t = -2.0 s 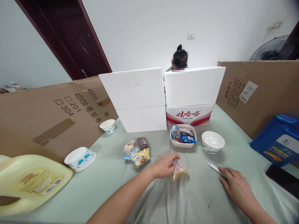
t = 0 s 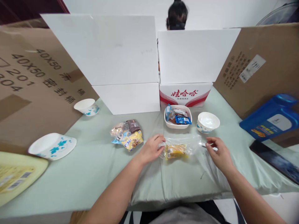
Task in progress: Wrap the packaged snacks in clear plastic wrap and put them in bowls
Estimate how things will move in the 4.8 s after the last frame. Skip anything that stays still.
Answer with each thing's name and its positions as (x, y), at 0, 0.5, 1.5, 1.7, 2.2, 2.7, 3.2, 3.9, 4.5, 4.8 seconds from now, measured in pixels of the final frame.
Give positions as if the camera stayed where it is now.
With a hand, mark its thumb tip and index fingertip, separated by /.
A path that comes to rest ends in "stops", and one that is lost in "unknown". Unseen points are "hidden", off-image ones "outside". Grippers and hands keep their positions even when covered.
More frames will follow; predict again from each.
golden yellow snack packet: (176, 151) (175, 151) (182, 133) (182, 110) (173, 106) (173, 109) (175, 107) stops
clear plastic wrap sheet: (183, 149) (176, 165) (180, 161) (181, 160) (178, 159) (179, 161) (173, 170) (177, 168) (180, 167) (179, 161)
left hand: (163, 146)/(166, 144) (167, 173)/(171, 170) (168, 169)/(171, 138) (168, 170)/(172, 142) (170, 171)/(172, 146) (170, 172)/(172, 146) (168, 151)/(166, 138) (168, 151)/(164, 136) (153, 201)/(156, 204) (154, 156)/(154, 155)
right hand: (207, 144)/(207, 141) (183, 179)/(177, 160) (190, 136)/(185, 127) (186, 114)/(187, 106) (174, 104)/(171, 101) (173, 107)/(170, 103) (172, 154)/(173, 141) (214, 143)/(210, 137) (218, 195)/(209, 192) (206, 154)/(201, 154)

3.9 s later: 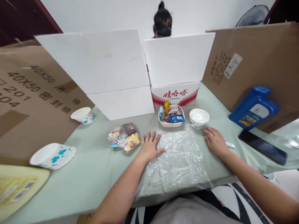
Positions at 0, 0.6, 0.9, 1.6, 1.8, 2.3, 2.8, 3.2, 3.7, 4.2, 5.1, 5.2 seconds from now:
clear plastic wrap sheet: (174, 163) (175, 162) (174, 156) (170, 159) (175, 160) (174, 161) (178, 162) (177, 155) (179, 155) (186, 166) (176, 151) (177, 152)
left hand: (164, 148)/(160, 135) (152, 194)/(155, 197) (150, 154)/(150, 153) (145, 149)/(144, 144) (166, 165)/(167, 157) (166, 176)/(167, 154) (151, 179)/(155, 181) (154, 153)/(155, 152) (162, 154)/(165, 151) (180, 178)/(185, 161) stops
right hand: (205, 136)/(202, 131) (211, 182)/(203, 180) (198, 147)/(194, 147) (192, 152)/(189, 145) (194, 152)/(191, 145) (183, 174)/(181, 150) (208, 176)/(203, 177) (201, 152)/(199, 153) (199, 151)/(200, 154) (205, 184)/(198, 184) (173, 142)/(172, 137) (173, 142)/(172, 141)

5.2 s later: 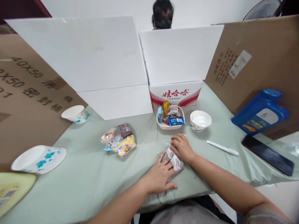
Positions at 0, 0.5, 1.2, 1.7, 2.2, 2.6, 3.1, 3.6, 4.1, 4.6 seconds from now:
clear plastic wrap sheet: (175, 158) (175, 146) (174, 147) (173, 152) (176, 155) (177, 157) (177, 155) (176, 150) (157, 146) (162, 157)
left hand: (178, 189)/(183, 167) (172, 165)/(172, 154) (173, 164)/(165, 149) (168, 164)/(171, 164) (170, 166)/(171, 168) (174, 172)/(175, 173) (175, 175)/(174, 166) (169, 159)/(165, 149) (159, 146)/(159, 143) (161, 147)/(160, 145)
right hand: (172, 147)/(171, 145) (181, 136)/(181, 137) (180, 136)/(182, 138) (175, 142)/(178, 144) (175, 141)/(178, 144) (174, 143)/(177, 145) (176, 141)/(178, 143) (178, 139)/(180, 140) (168, 167)/(166, 149) (167, 168)/(161, 165)

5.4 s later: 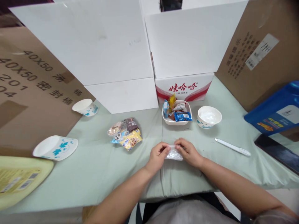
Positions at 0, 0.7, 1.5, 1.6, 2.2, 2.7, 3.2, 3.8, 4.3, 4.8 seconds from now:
yellow snack packet with dark stripe: (132, 140) (132, 140) (132, 140) (132, 140) (139, 144) (181, 150) (179, 153) (175, 152) stops
clear plastic wrap sheet: (132, 141) (132, 141) (132, 141) (132, 141) (139, 143) (181, 150) (180, 151) (174, 147) (177, 160) (171, 162)
white utility knife: (233, 147) (233, 147) (233, 147) (233, 147) (228, 147) (213, 148) (198, 143) (220, 152) stops
left hand: (171, 147)/(170, 150) (172, 148)/(169, 149) (167, 148)/(169, 144) (160, 143)/(161, 136) (135, 151)/(137, 145) (182, 171)/(186, 162) (175, 157)/(176, 149) (153, 137)/(150, 135) (165, 148)/(169, 139) (161, 147)/(162, 147)
right hand: (176, 146)/(175, 148) (176, 151)/(173, 151) (198, 116)/(200, 116) (198, 117)/(199, 115) (224, 143)/(222, 138) (216, 148)/(209, 143) (208, 146)/(198, 141) (194, 139)/(193, 139) (181, 147)/(176, 143) (173, 155)/(170, 141)

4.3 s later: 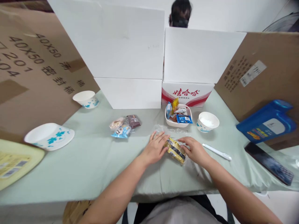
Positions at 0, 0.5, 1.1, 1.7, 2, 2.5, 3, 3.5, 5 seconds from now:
yellow snack packet with dark stripe: (176, 151) (175, 153) (192, 137) (185, 109) stops
clear plastic wrap sheet: (178, 159) (171, 160) (178, 162) (178, 163) (181, 162) (170, 168) (172, 173) (174, 165) (172, 150)
left hand: (167, 146)/(171, 138) (163, 145)/(164, 145) (164, 164)/(167, 146) (163, 164)/(167, 146) (164, 164)/(167, 146) (166, 154)/(168, 146) (170, 156)/(174, 146) (171, 159)/(168, 140) (156, 143)/(156, 136)
right hand: (182, 146)/(177, 142) (173, 154)/(170, 141) (193, 131)/(195, 127) (184, 105)/(188, 108) (181, 99)/(184, 103) (177, 171)/(173, 150) (177, 174)/(171, 150) (178, 158)/(176, 142) (192, 140)/(190, 136)

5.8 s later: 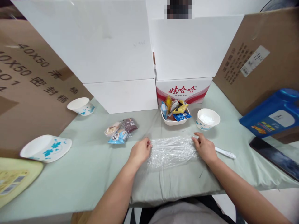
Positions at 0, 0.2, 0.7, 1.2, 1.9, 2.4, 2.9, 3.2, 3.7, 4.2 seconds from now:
clear plastic wrap sheet: (172, 151) (173, 153) (176, 153) (174, 151) (180, 150) (179, 145) (175, 144) (173, 144) (185, 159) (180, 154)
left hand: (149, 145)/(150, 144) (150, 146)/(151, 144) (157, 143)/(158, 143) (169, 167)/(172, 147) (166, 174)/(163, 165) (152, 154)/(155, 154) (153, 141)/(153, 136) (148, 138)/(149, 134) (173, 162)/(176, 148) (179, 180)/(183, 165)
right hand: (193, 137)/(194, 134) (193, 139)/(195, 134) (194, 141)/(195, 135) (182, 151)/(180, 139) (206, 163)/(199, 161) (206, 151)/(202, 150) (198, 139)/(196, 136) (197, 139)/(198, 139) (201, 163)/(195, 158) (176, 137)/(176, 137)

